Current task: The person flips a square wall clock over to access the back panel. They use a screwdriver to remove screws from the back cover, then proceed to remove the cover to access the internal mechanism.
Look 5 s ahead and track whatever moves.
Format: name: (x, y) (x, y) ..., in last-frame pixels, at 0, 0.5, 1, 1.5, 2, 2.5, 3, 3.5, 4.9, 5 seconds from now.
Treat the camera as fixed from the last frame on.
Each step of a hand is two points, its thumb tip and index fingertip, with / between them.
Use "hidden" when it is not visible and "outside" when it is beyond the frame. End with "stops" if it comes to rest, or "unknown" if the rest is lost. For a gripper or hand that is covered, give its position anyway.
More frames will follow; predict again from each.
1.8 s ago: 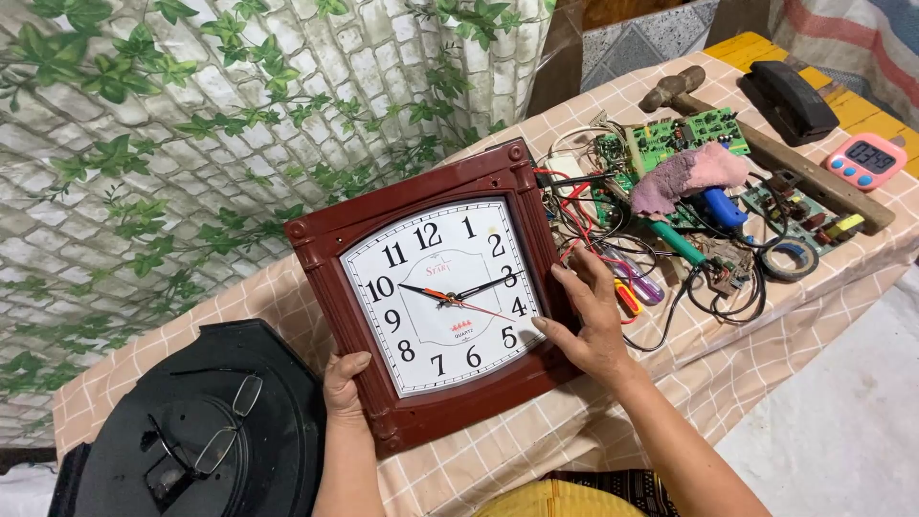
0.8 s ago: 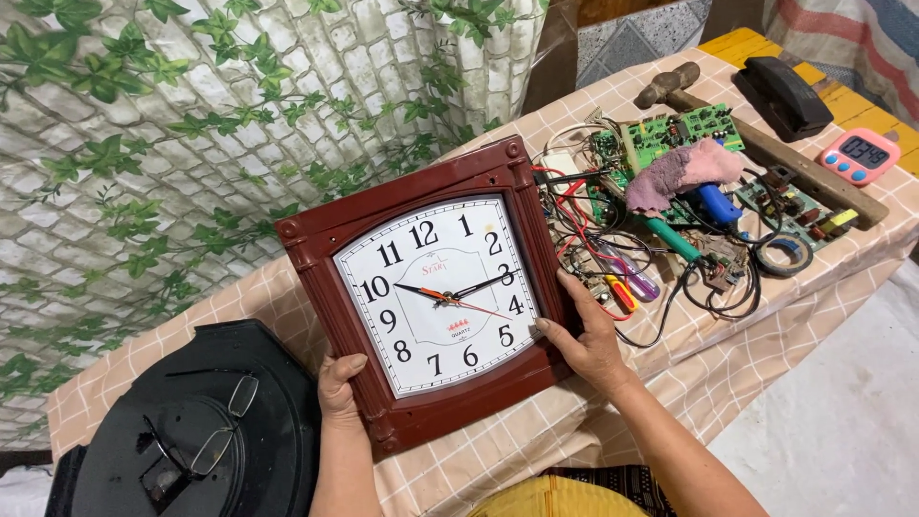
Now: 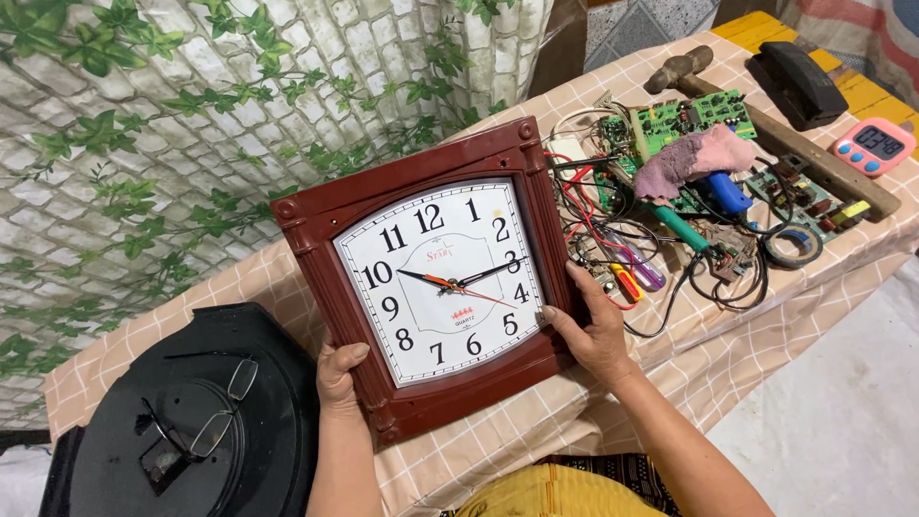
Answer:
square wall clock with red-brown frame and black back: (439, 283) (439, 282) (440, 282) (439, 283) (441, 280) (431, 279) (481, 239) (510, 233) (458, 297) (460, 297)
left hand: (367, 357)/(351, 311) (367, 356)/(351, 313) (366, 357)/(351, 314) (361, 352)/(346, 308) (363, 347)/(348, 303) (345, 333)/(336, 279) (386, 278)/(361, 138) (414, 230)/(329, 154) (346, 336)/(347, 328) (347, 341)/(348, 333)
right hand: (546, 308)/(570, 263) (547, 308)/(571, 268) (545, 309)/(567, 274) (547, 309)/(559, 275) (550, 305)/(575, 263) (543, 295)/(561, 238) (508, 323)/(500, 282) (550, 297)/(534, 276) (568, 294)/(564, 275) (568, 294)/(565, 273)

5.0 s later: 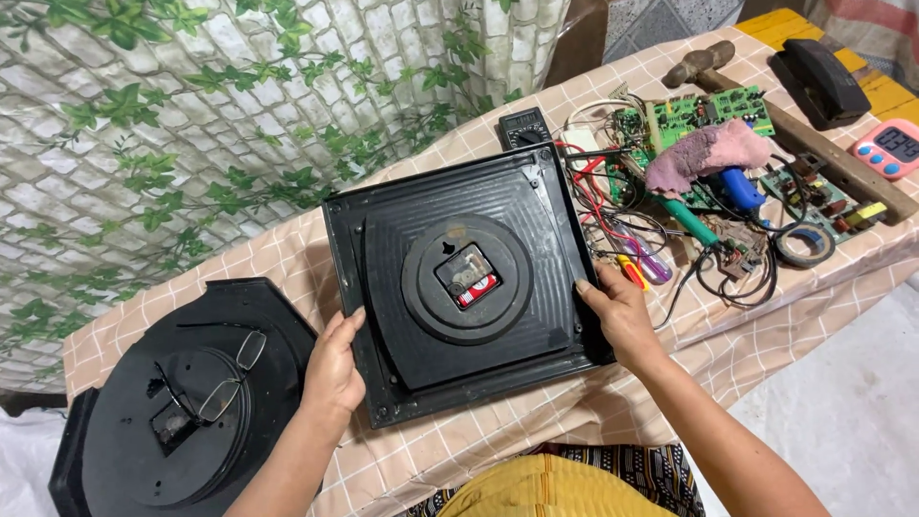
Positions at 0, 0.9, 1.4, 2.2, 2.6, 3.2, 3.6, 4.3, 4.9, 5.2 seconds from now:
left hand: (354, 318)/(355, 310) (372, 343)/(349, 343) (370, 303)/(372, 329) (351, 376)/(342, 367) (350, 369)/(350, 363) (350, 364)/(342, 363) (341, 364)/(342, 360) (339, 332)/(339, 331) (301, 326)/(305, 328) (315, 316)/(317, 319)
right hand: (573, 281)/(571, 260) (579, 291)/(576, 261) (584, 290)/(577, 260) (575, 287)/(570, 254) (575, 285)/(570, 253) (578, 282)/(571, 253) (575, 295)/(570, 266) (589, 304)/(578, 272) (577, 287)/(571, 262) (580, 281)/(576, 256)

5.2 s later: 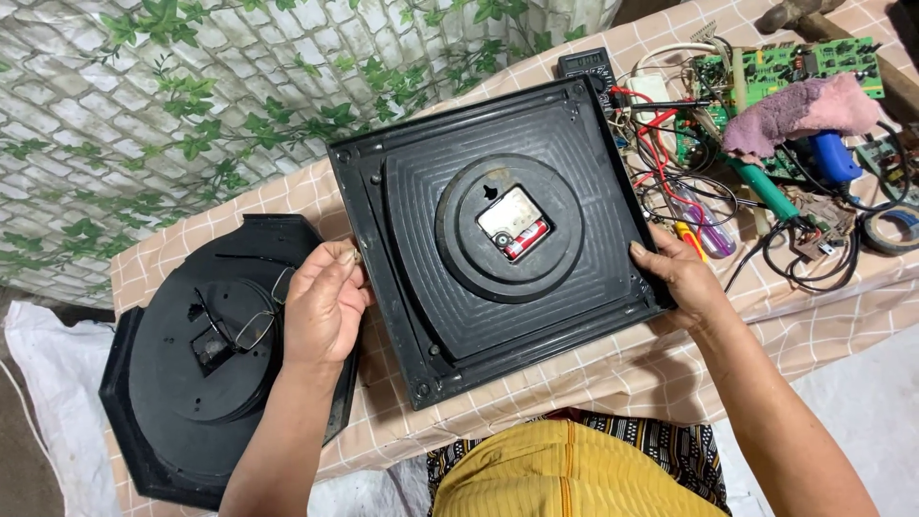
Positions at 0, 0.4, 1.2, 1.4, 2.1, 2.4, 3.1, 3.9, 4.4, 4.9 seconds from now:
square wall clock with red-brown frame and black back: (503, 237) (488, 255) (482, 270) stops
left hand: (350, 257)/(352, 261) (380, 273)/(381, 272) (389, 287)/(392, 289) (392, 286)/(394, 288) (397, 283)/(401, 286) (400, 283)/(404, 288) (533, 354)/(535, 353) (627, 342)/(618, 334) (579, 274)/(581, 281) (595, 295)/(593, 305)
right hand: (630, 247)/(628, 220) (606, 267)/(602, 238) (595, 269)/(601, 260) (593, 272)/(602, 264) (591, 291)/(600, 261) (619, 257)/(625, 247) (645, 238)/(642, 244) (666, 237)/(676, 237) (621, 263)/(633, 260) (612, 297)/(600, 281)

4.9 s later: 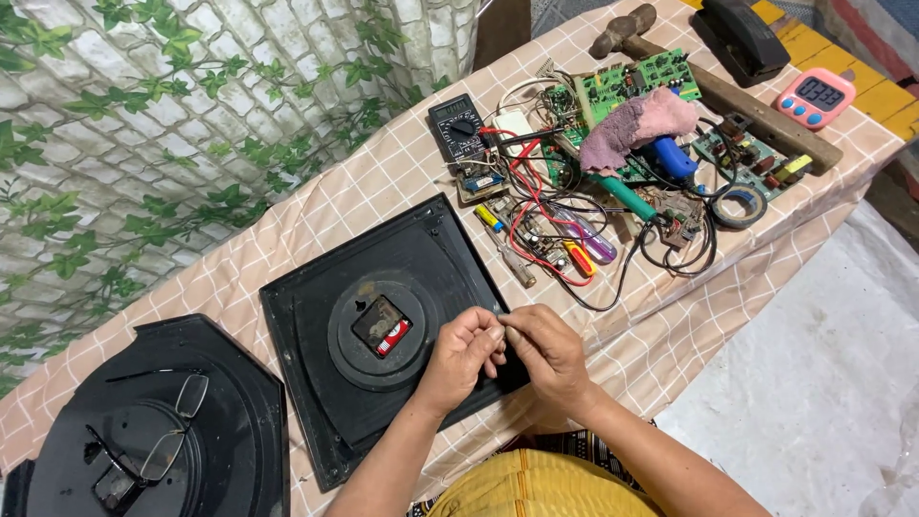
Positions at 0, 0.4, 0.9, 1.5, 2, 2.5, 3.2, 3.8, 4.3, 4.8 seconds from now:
red and yellow screwdriver: (579, 257) (579, 257) (579, 257) (579, 257) (578, 254) (602, 257) (598, 308) (529, 337) (525, 337) (515, 351)
left hand: (500, 328)/(503, 337) (499, 325)/(503, 336) (497, 328)/(502, 320) (469, 314)/(473, 314) (491, 334)/(490, 335) (496, 345)/(495, 344) (493, 336)/(493, 340) (495, 342)/(491, 353) (484, 334)/(485, 353) (449, 312)/(457, 335)
right hand: (510, 329)/(497, 317) (509, 329)/(504, 330) (507, 327)/(505, 338) (587, 280)/(600, 271) (581, 273)/(597, 268) (608, 267)/(618, 257) (586, 316)/(576, 294) (492, 355)/(488, 341) (487, 349)/(487, 344) (504, 354)/(509, 345)

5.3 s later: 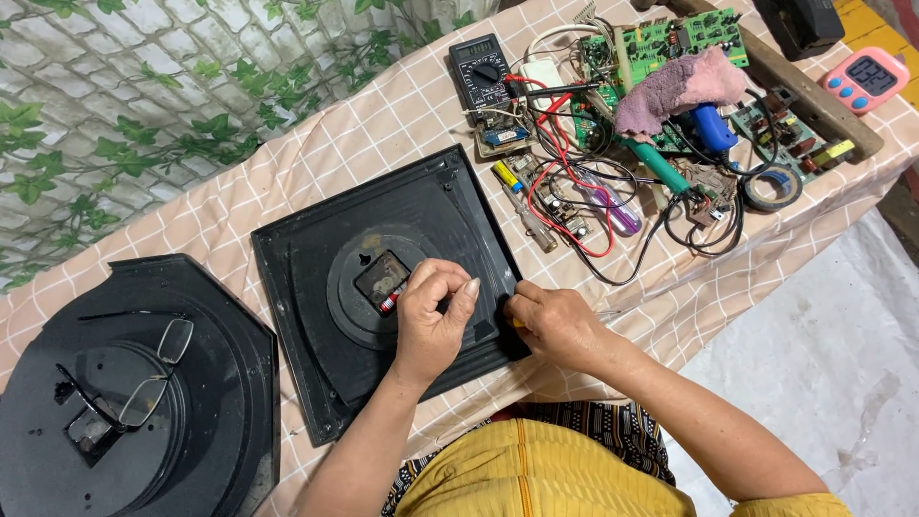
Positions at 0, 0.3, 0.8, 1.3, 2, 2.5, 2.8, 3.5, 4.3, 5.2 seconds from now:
red and yellow screwdriver: (517, 323) (514, 323) (549, 300) (542, 299) hidden hidden hidden hidden hidden hidden
left hand: (474, 277)/(471, 300) (472, 275)/(471, 300) (477, 279)/(472, 301) (506, 315)/(505, 291) (513, 324)/(514, 314) (497, 319)/(504, 301) (495, 319)/(506, 301) (494, 318)/(506, 298) (488, 319)/(510, 297) (513, 322)/(506, 310)
right hand: (515, 327)/(519, 321) (513, 329)/(516, 321) (527, 316)/(524, 288) (518, 310)/(503, 301) (493, 308)/(496, 303) (499, 307)/(506, 310) stops

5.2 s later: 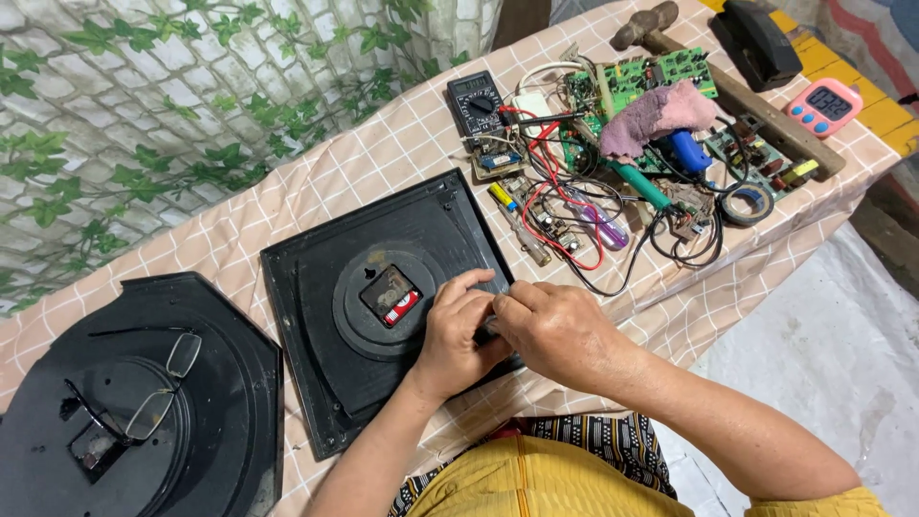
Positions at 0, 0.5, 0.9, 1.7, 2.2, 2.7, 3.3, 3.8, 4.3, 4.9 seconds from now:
left hand: (510, 330)/(504, 318) (521, 324)/(512, 323) (527, 324)/(517, 316) (531, 327)/(520, 316) (501, 355)/(499, 315) (522, 334)/(518, 315) (508, 333)/(507, 314) (495, 350)/(496, 333) (501, 348)/(504, 316) (518, 332)/(509, 325)
right hand: (500, 316)/(502, 311) (515, 323)/(519, 318) (508, 316)/(536, 314) (533, 311)/(542, 319) (510, 320)/(533, 320) (492, 319)/(521, 316) (498, 322)/(514, 316) (499, 316)/(519, 316) (498, 319)/(526, 311) (500, 332)/(516, 309)

